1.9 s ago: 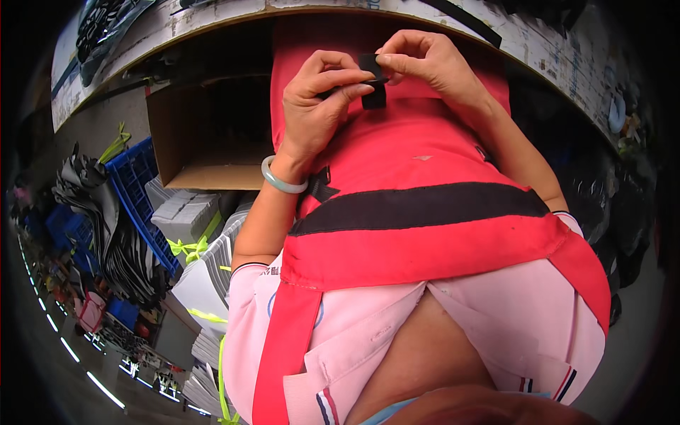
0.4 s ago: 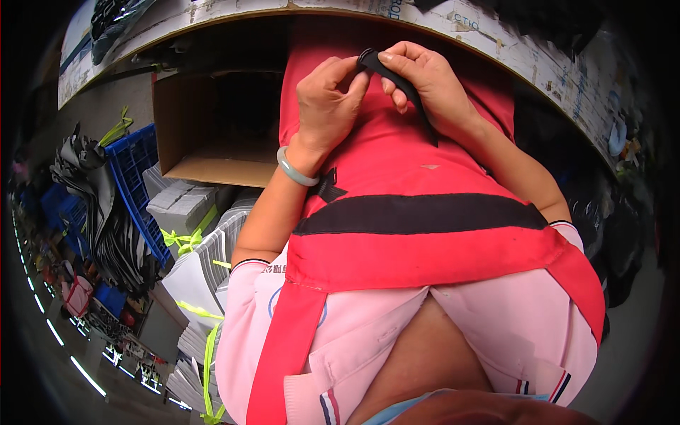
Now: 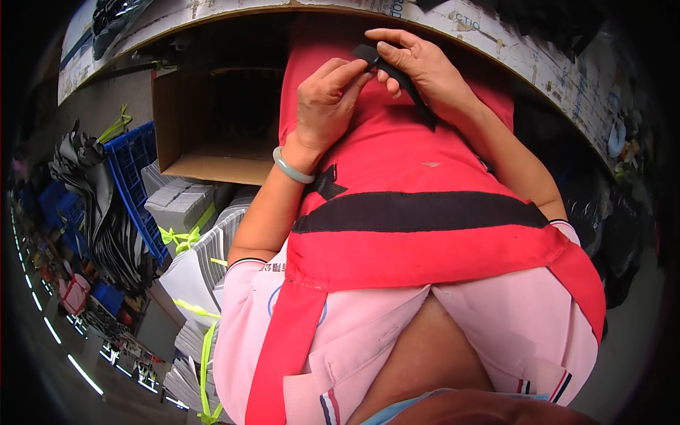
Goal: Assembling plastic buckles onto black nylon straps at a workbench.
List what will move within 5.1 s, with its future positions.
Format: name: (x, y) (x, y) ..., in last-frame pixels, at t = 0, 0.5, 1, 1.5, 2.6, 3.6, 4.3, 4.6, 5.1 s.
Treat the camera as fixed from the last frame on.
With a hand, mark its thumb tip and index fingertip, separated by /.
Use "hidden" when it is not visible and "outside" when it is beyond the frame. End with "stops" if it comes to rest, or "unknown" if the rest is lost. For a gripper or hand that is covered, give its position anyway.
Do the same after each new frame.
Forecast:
black nylon strap: (404, 83) (382, 63) (378, 76) (372, 86) hidden hidden hidden hidden hidden
black plastic buckle: (371, 64) (363, 45) (376, 59) (375, 85) hidden hidden hidden hidden hidden
handful of black plastic buckles: hidden hidden hidden hidden hidden outside (351, 85) (352, 76) (356, 52)
black nylon strap: hidden hidden hidden hidden outside outside outside (439, 15) (437, 101)
black plastic buckle: hidden hidden hidden hidden hidden hidden (379, 55) (375, 41) (395, 35)
left hand: (364, 74)/(366, 62) (357, 52)/(365, 48) (364, 69)/(366, 55) (361, 91)/(367, 79) outside outside (372, 58)/(372, 68) (373, 46)/(372, 55) (389, 47)/(389, 43)
right hand: (382, 45)/(368, 41) (390, 58)/(388, 56) (393, 41)/(391, 52) (382, 58)/(382, 51) (370, 94)/(365, 88) (363, 32)/(359, 6) (416, 39)/(408, 18) (426, 43)/(421, 18) (413, 50)/(406, 64)

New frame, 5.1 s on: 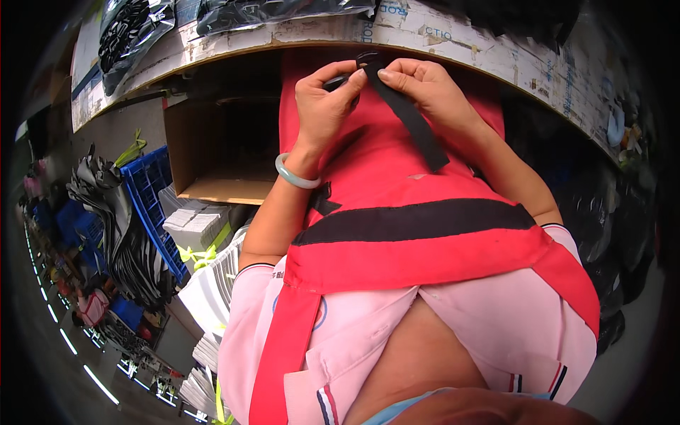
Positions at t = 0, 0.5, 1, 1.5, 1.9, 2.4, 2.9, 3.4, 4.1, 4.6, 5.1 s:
handful of black plastic buckles: (335, 83) (342, 95) (344, 94) (342, 95) (332, 124) (332, 139) (242, 159) (325, 126) (326, 127) (341, 116) (341, 111)
black nylon strap: (412, 119) (406, 105) (378, 75) (380, 93) (374, 110) (370, 113) hidden hidden hidden hidden hidden
black plastic buckle: (368, 62) (367, 72) (361, 61) (371, 72) (375, 102) (378, 120) hidden hidden hidden hidden hidden
black plastic buckle: hidden hidden hidden hidden hidden hidden hidden (341, 89) (336, 94) (359, 80) (352, 73)
left hand: (363, 74)/(364, 69) (362, 84)/(361, 72) (356, 69)/(357, 65) (368, 81)/(365, 73) (367, 113)/(368, 97) (369, 131)/(372, 115) (259, 141)/(247, 121) (340, 107)/(341, 91) (328, 92)/(338, 100) (350, 81)/(356, 91) (352, 78)/(360, 82)
right hand: (383, 74)/(380, 88) (378, 59)/(367, 67) (390, 67)/(382, 61) (382, 82)/(385, 80) (379, 86)/(375, 94) (374, 94)/(377, 89) (337, 120)/(330, 107) (349, 76)/(346, 86) (428, 38)/(424, 16) outside outside

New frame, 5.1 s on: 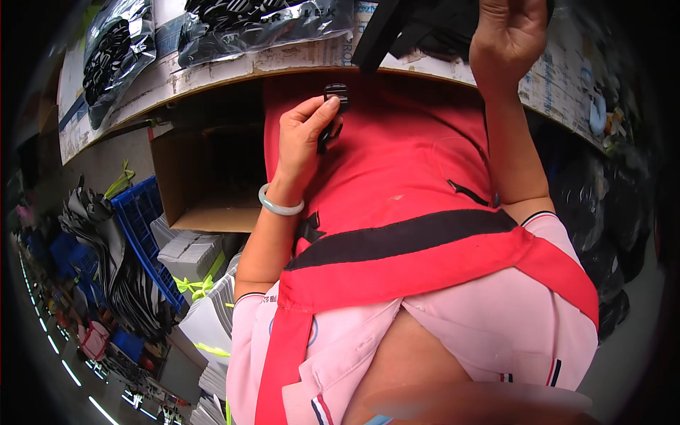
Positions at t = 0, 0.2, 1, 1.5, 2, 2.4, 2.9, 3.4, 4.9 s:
handful of black plastic buckles: (327, 136) (339, 129) (400, 66) (387, 89) (369, 102) (355, 112) (340, 125) (337, 125) (309, 148)
black plastic buckle: (337, 97) (354, 84) (405, 39) (398, 45) (371, 64) (366, 76) (357, 85) (355, 88) (349, 135)
black nylon strap: (385, 32) (419, 40) (438, 23) (434, 105) (414, 118) (395, 112) (375, 90) (365, 113) (347, 147)
left hand: (336, 101)/(344, 105) (353, 91)/(360, 95) (424, 43)/(424, 50) (399, 55)/(405, 55) (373, 81)/(373, 73) (366, 93)/(364, 80) (345, 92)/(349, 86) (346, 98)/(346, 86) (341, 140)/(342, 127)
right hand: outside outside outside (416, 48)/(411, 55) (392, 66)/(387, 70) (384, 70)/(376, 61) (380, 90)/(375, 78) (363, 98)/(367, 106) (359, 127)/(360, 129)

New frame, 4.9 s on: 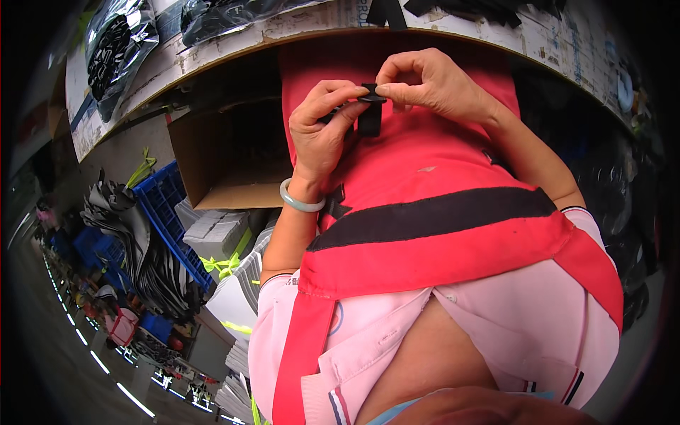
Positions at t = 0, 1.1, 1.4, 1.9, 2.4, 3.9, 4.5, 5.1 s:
handful of black plastic buckles: (329, 115) (308, 118) (324, 108) (332, 100) (364, 143) (353, 101) (346, 92) (351, 107)
black plastic buckle: hidden hidden hidden (346, 78) (391, 124) (359, 65) (367, 59) (369, 65)
black nylon strap: hidden hidden hidden hidden hidden (423, 65) (417, 95) (407, 94)
left hand: (363, 105)/(363, 90) (283, 88)/(292, 84) (307, 73)/(317, 71) (319, 69)/(325, 56) (384, 111)/(390, 128) (347, 65)/(363, 67) (366, 74)/(364, 67) (356, 71)/(362, 63)
right hand: (382, 89)/(383, 93) (337, 137)/(318, 127) (352, 98)/(339, 84) (358, 82)/(350, 66) (401, 114)/(392, 105) (395, 27)/(385, 26) (386, 58)/(384, 71) (380, 57)/(370, 59)

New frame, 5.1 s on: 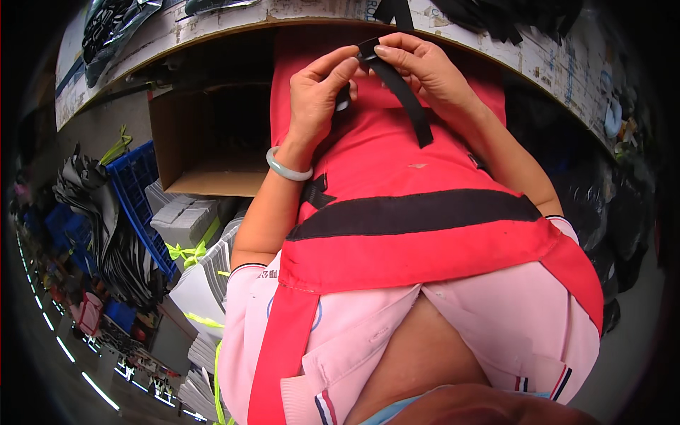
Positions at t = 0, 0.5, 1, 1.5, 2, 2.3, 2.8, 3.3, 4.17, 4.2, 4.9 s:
handful of black plastic buckles: (342, 98) (343, 97) (340, 111) (326, 141) (274, 119) (311, 83) (335, 114) (340, 104) (342, 104) (343, 103) (339, 83)
black plastic buckle: (367, 58) (356, 57) (366, 80) (356, 112) hidden hidden hidden hidden hidden hidden hidden
black nylon strap: (402, 91) (376, 83) (363, 98) (354, 88) hidden hidden hidden hidden hidden hidden hidden
black plastic buckle: hidden hidden hidden hidden hidden (326, 108) (355, 84) (355, 76) (360, 68) (359, 67) (365, 51)
black nylon strap: hidden hidden hidden hidden hidden hidden hidden hidden (485, 18) (479, 28) (411, 96)
left hand: (353, 63)/(360, 56) (351, 57)/(354, 54) (357, 86)/(359, 74) (341, 117)/(342, 108) (250, 86)/(263, 84) (296, 50)/(313, 54) (341, 79)/(353, 96) (340, 71)/(355, 79) (348, 72)/(359, 79) (350, 70)/(360, 77) (364, 71)/(364, 62)
right hand: (381, 52)/(370, 53) (378, 70)/(381, 76) (377, 69)/(372, 78) (361, 73)/(364, 64) (331, 124)/(318, 112) (343, 110)/(332, 100) (412, 13)/outside outside outside outside (380, 52)/(376, 64)

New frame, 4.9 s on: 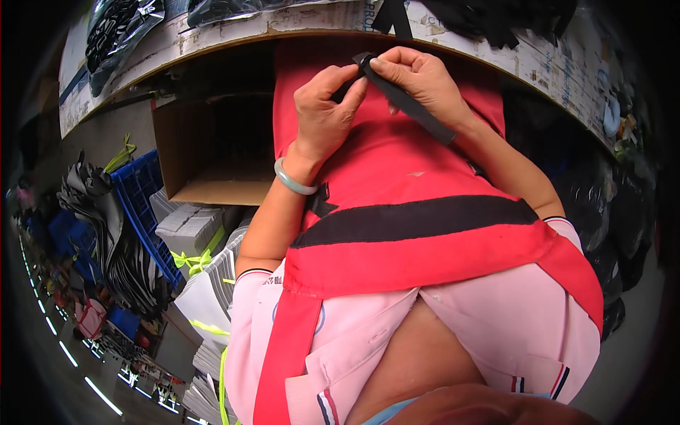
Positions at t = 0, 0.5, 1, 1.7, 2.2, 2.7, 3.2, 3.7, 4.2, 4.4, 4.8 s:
handful of black plastic buckles: (340, 93) (344, 104) (338, 100) hidden hidden (232, 148) (320, 121) (313, 133) (332, 112) stops
black plastic buckle: (363, 62) (361, 63) (359, 63) (373, 111) (371, 120) hidden hidden hidden hidden hidden hidden
black nylon strap: (409, 104) (373, 76) (366, 81) (366, 89) (367, 93) hidden hidden hidden hidden hidden hidden
black plastic buckle: hidden hidden hidden hidden hidden hidden (323, 82) (330, 91) (338, 78) stops
black nylon strap: hidden hidden hidden hidden hidden hidden (378, 83) (381, 101) (381, 106) (350, 84) (357, 93)
left hand: (363, 82)/(363, 72) (351, 69)/(360, 69) (354, 79)/(356, 67) (351, 116)/(365, 108) (355, 125)/(364, 116) (217, 137)/(222, 123) (316, 81)/(333, 77) (317, 91)/(334, 82) (326, 83)/(342, 85) (334, 78)/(347, 82) (337, 82)/(338, 73)
right hand: (378, 63)/(375, 74) (380, 67)/(376, 56) (376, 63)/(372, 58) (380, 62)/(372, 67) (375, 67)/(377, 63) outside (351, 64)/(351, 69) (346, 83)/(346, 96) (351, 82)/(344, 81) (354, 85)/(349, 79) (357, 88)/(369, 99)

